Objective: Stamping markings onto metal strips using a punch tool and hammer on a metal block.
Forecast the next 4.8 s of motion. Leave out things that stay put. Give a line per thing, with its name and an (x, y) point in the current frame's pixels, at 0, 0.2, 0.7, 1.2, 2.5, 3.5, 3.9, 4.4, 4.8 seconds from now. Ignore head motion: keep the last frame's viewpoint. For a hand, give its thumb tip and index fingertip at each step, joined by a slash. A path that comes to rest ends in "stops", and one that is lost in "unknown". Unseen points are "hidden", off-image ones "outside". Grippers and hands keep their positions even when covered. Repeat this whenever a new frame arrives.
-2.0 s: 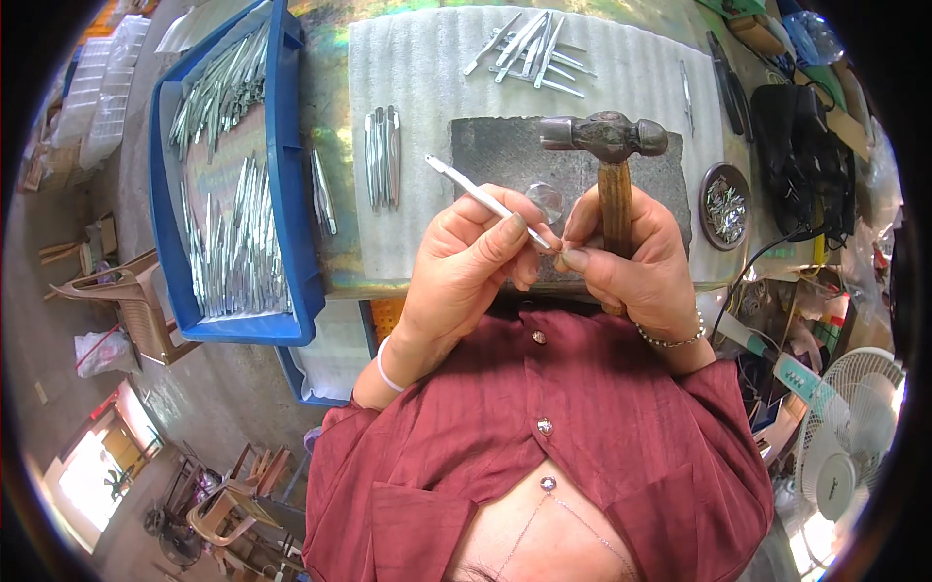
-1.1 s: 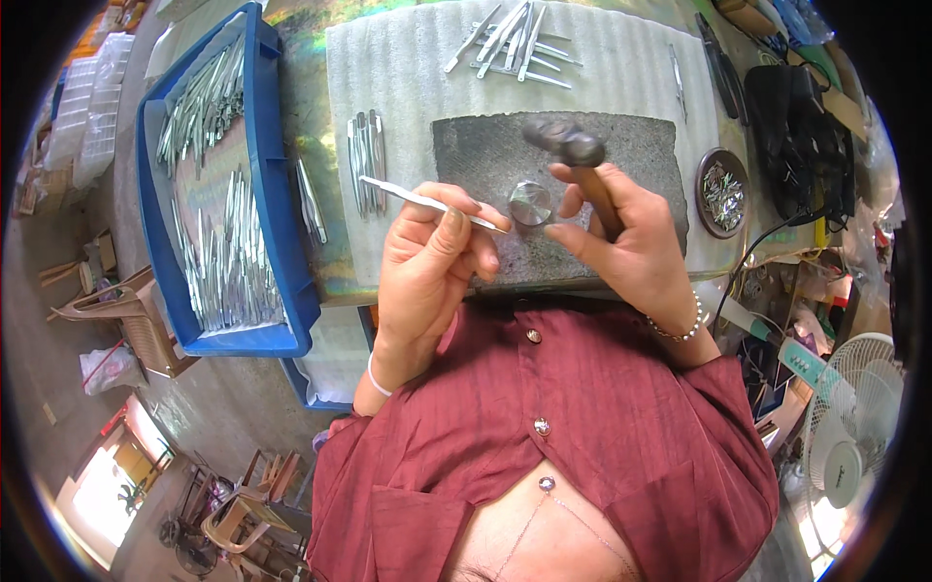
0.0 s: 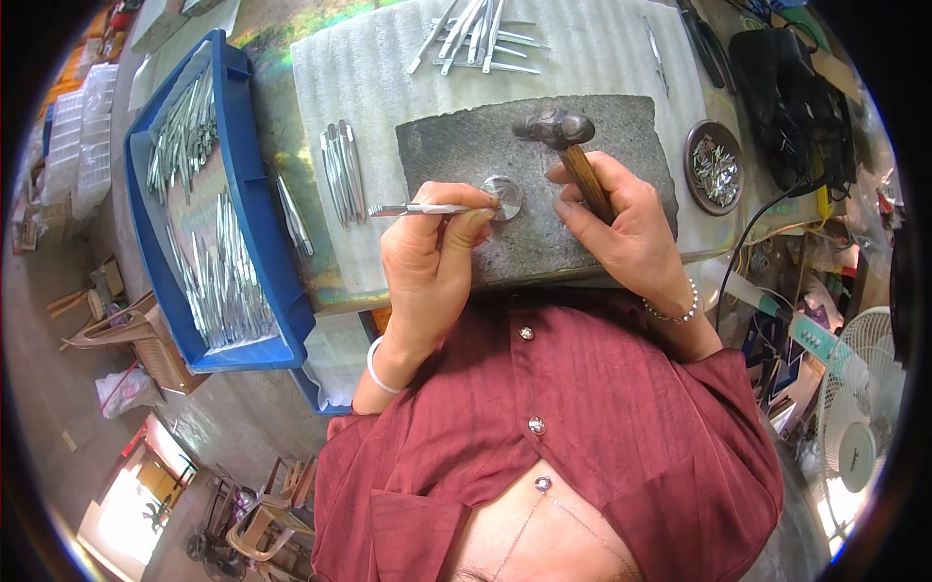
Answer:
ball-peen hammer with wooden handle: (571, 156) (571, 156) (569, 155) (522, 308) outside (573, 137) (556, 141) stops
tapered silver metal strip: (430, 210) (431, 209) (440, 216) hidden (533, 223) (376, 185) (412, 162) (444, 152) (449, 160)
silver compass leg with thumb screw: (655, 55) (655, 55) (655, 55) (655, 55) (655, 55) (655, 55) (655, 55) (655, 55) (680, 67)
left hand: (479, 213)/(483, 202) (479, 212)/(483, 201) (483, 213)/(487, 204) (505, 248)/(520, 231) (508, 222)/(511, 214) (396, 188)/(428, 189) (450, 178)/(454, 159) (470, 170)/(471, 128) (474, 193)/(489, 175)
right hand: (564, 205)/(561, 177) (565, 205)/(561, 177) (566, 203)/(561, 177) (535, 296)/(528, 259) (680, 400)/(692, 349) (627, 175)/(616, 121) (671, 71)/(679, 52) (655, 40)/(657, 16) (678, 58)/(673, 42)

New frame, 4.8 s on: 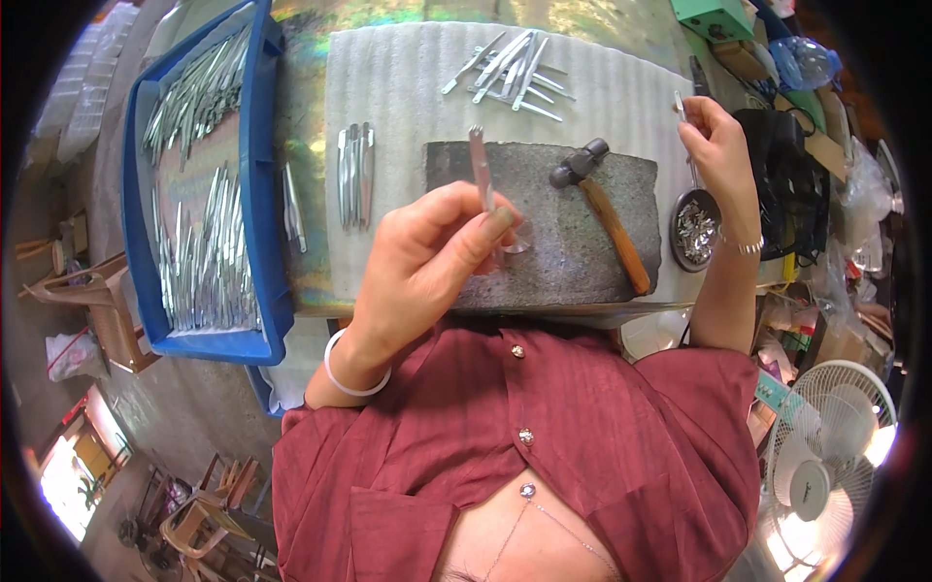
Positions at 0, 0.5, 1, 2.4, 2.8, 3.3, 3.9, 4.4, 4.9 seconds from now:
tapered silver metal strip: (485, 186) (538, 240) (525, 259) (521, 295) (523, 297) (537, 322) (582, 288) (590, 287) (585, 278)
silver compass leg with thumb screw: (686, 137) (584, 295) (545, 300) (519, 308) (524, 308) (540, 328) (589, 293) (599, 289) (592, 279)
left hand: (505, 222)/(516, 207) (530, 270)/(545, 240) (521, 284)/(525, 262) (528, 280)/(523, 272) (538, 268)/(527, 269) (559, 296)/(542, 295) (615, 245)/(591, 262) (628, 245)/(599, 259) (622, 240)/(594, 253)
right hand: (685, 128)/(683, 112) (603, 256)/(579, 243) (555, 285)/(546, 265) (542, 230)/(548, 247) (543, 217)/(548, 237) (569, 242)/(567, 263) (624, 210)/(620, 236) (639, 211)/(633, 237) (629, 206)/(624, 229)

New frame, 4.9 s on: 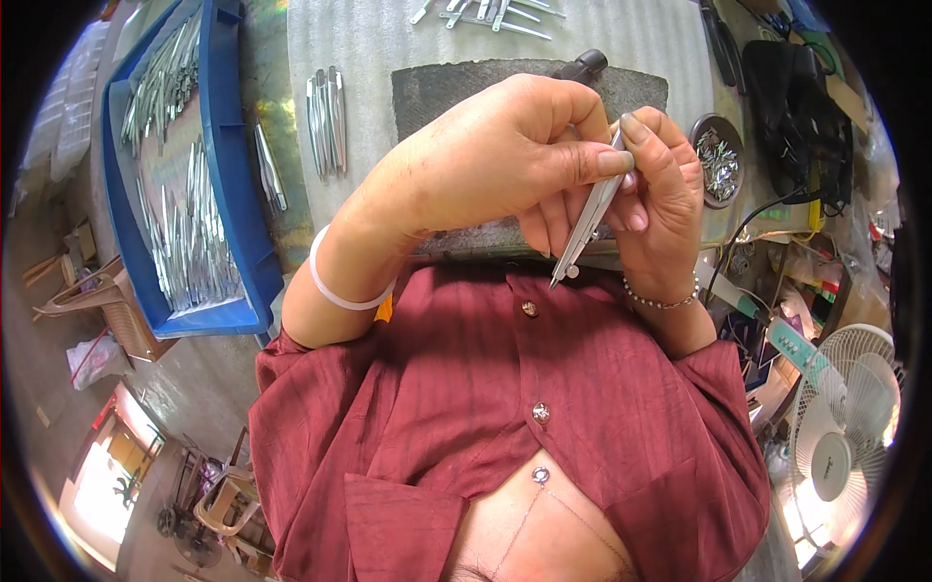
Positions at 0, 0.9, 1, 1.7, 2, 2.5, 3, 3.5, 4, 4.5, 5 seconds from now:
tapered silver metal strip: (588, 207) (406, 130) (392, 136) (511, 219) (473, 259) (464, 253) (466, 233) (467, 245) (498, 246) (549, 180) (557, 175)
silver compass leg with thumb screw: (597, 208) (670, 53) (666, 51) (658, 35) stops
left hand: (631, 158)/(598, 176) (406, 121)/(405, 112) (386, 127)/(388, 117) (496, 254)/(485, 235) (480, 281)/(477, 268) (470, 266)/(479, 255) (474, 251)/(474, 245) (478, 267)/(478, 242) (517, 280)/(484, 260) (551, 208)/(540, 206) (556, 201)/(550, 202)
right hand: (637, 120)/(633, 148) (664, 4)/(669, 13) (657, 4)/(663, 11) (513, 203)/(498, 189) (470, 221)/(464, 215) (449, 203)/(462, 212) (452, 191)/(460, 198) (463, 188)/(451, 198) (514, 175)/(485, 191) (555, 124)/(536, 132) (560, 137)/(556, 129)

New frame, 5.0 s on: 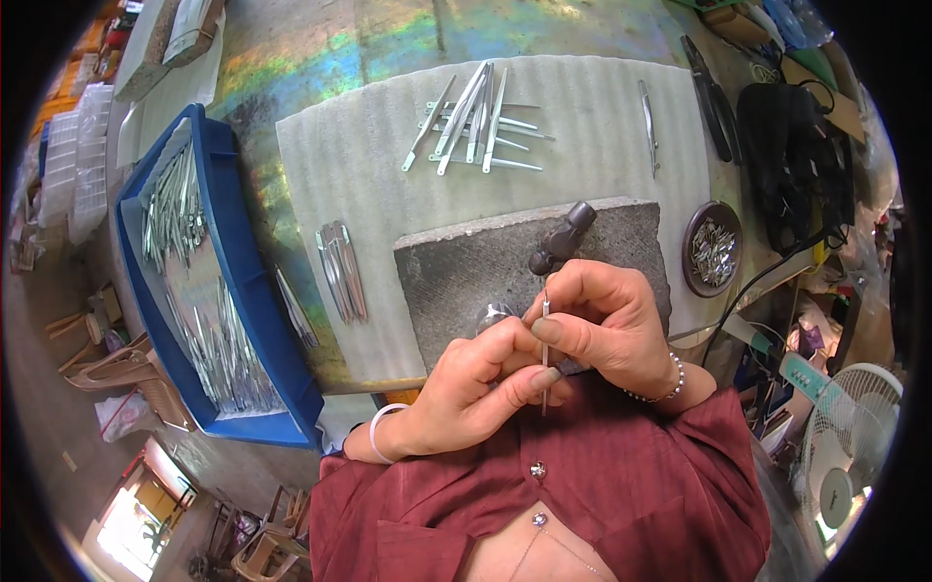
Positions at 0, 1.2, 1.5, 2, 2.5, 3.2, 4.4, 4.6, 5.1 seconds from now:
ball-peen hammer with wooden handle: (568, 250) (568, 250) (568, 250) (568, 250) (568, 250) (568, 250) (576, 262) (572, 261) (628, 291)
tapered silver metal strip: (545, 355) (527, 390) (529, 380) (524, 382) (511, 397) (361, 392) hidden hidden hidden
tapered silver metal strip: (428, 125) (428, 125) (428, 125) (428, 125) (428, 125) (428, 125) (428, 125) (424, 115) (377, 137)
left hand: (546, 370)/(542, 367) (542, 407)/(513, 397) (540, 398)/(515, 393) (529, 392)/(539, 383) (516, 403)/(527, 393) (321, 385)/(338, 374) (380, 155)/(372, 138) (403, 145)/(388, 136) (360, 169)/(347, 173)
right hand: (545, 331)/(543, 317) (537, 348)/(518, 349) (539, 345)/(520, 346) (523, 350)/(529, 353) (503, 363)/(516, 364) (474, 392)/(461, 371) (587, 296)/(599, 260) (582, 298)/(595, 262) (617, 320)/(631, 285)

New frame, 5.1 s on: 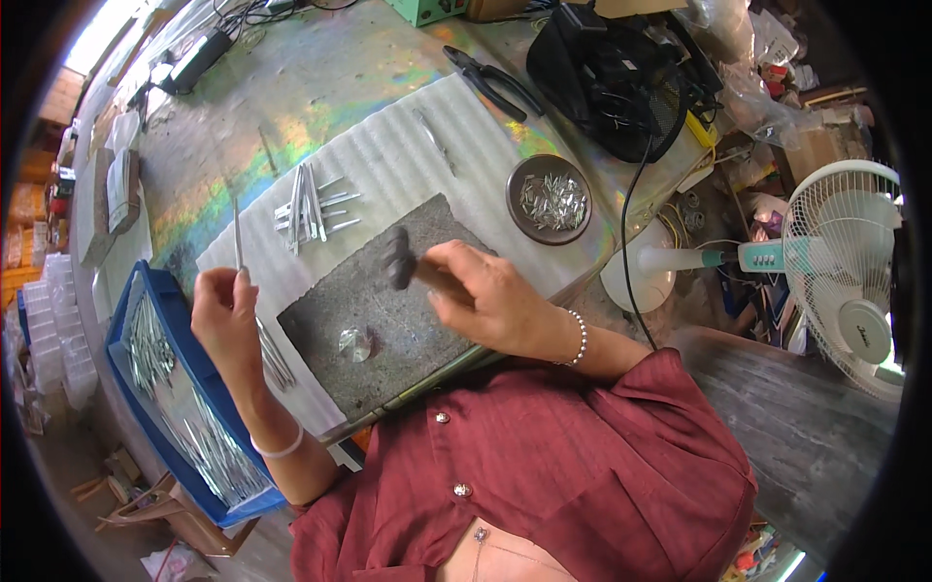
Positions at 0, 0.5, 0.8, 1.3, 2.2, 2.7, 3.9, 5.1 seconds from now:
ball-peen hammer with wooden handle: (421, 269) (561, 168) (549, 169) (553, 162) (546, 162) (563, 155) (344, 331) (365, 321)
tapered silver metal strip: (239, 247) (297, 384) (309, 370) (307, 376) (306, 378) (291, 392) (285, 390) (301, 390)
left hand: (242, 272)/(237, 278) (292, 393)/(284, 388) (311, 375)/(305, 370) (326, 362)/(324, 354) (331, 359)/(328, 352) (327, 377)/(325, 366) (323, 391)/(313, 374) (342, 389)/(334, 376)
right hand: (441, 298)/(430, 264) (553, 190)/(561, 177) (550, 191)/(564, 184) (554, 182)/(559, 168) (550, 182)/(563, 178) (557, 177)/(564, 173) (352, 373)/(345, 370) (361, 385)/(356, 354)

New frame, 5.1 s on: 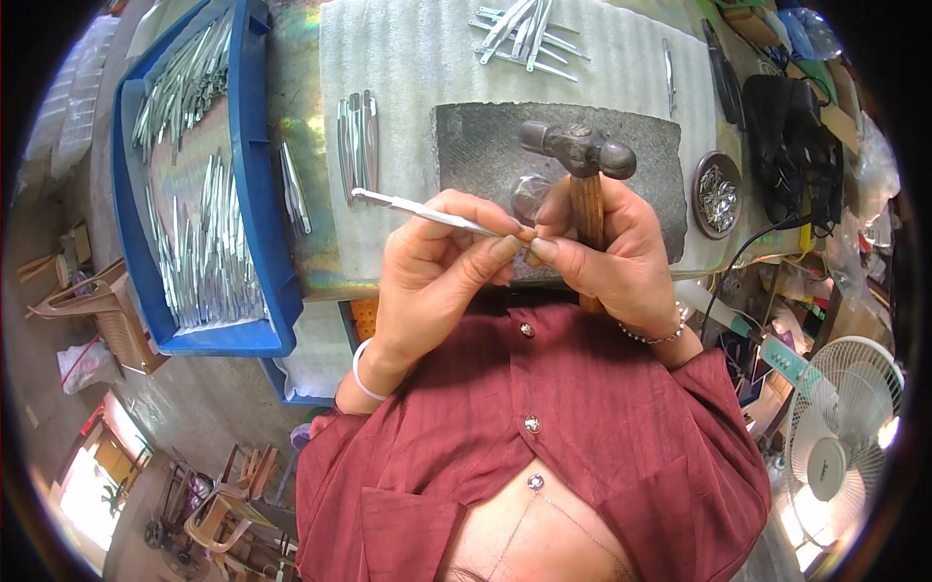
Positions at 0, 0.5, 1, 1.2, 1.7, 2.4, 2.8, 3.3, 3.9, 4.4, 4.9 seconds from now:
ball-peen hammer with wooden handle: (585, 183) (616, 182) (557, 182) (607, 171) (616, 183) (613, 183) (613, 183) (613, 183) (612, 182) (614, 181) (657, 243)
tapered silver metal strip: (434, 214) (420, 198) (425, 189) (443, 184) (456, 195) (457, 196) (455, 197) (455, 192) (461, 195) (462, 193) (556, 237)
left hand: (508, 243)/(503, 221) (443, 212)/(453, 202) (489, 212)/(483, 196) (505, 208)/(504, 191) (514, 207)/(517, 197) (517, 207)/(518, 196) (516, 207)/(517, 195) (513, 207)/(516, 194) (515, 206)/(518, 196) (515, 205)/(520, 196) (526, 236)/(545, 206)
right hand: (539, 251)/(547, 212) (566, 221)/(573, 177) (546, 226)/(554, 170) (595, 209)/(589, 178) (593, 218)/(589, 189) (590, 219)/(590, 191) (591, 222)/(591, 191) (590, 221)/(589, 190) (593, 218)/(589, 183) (593, 219)/(590, 186) (611, 278)/(617, 225)

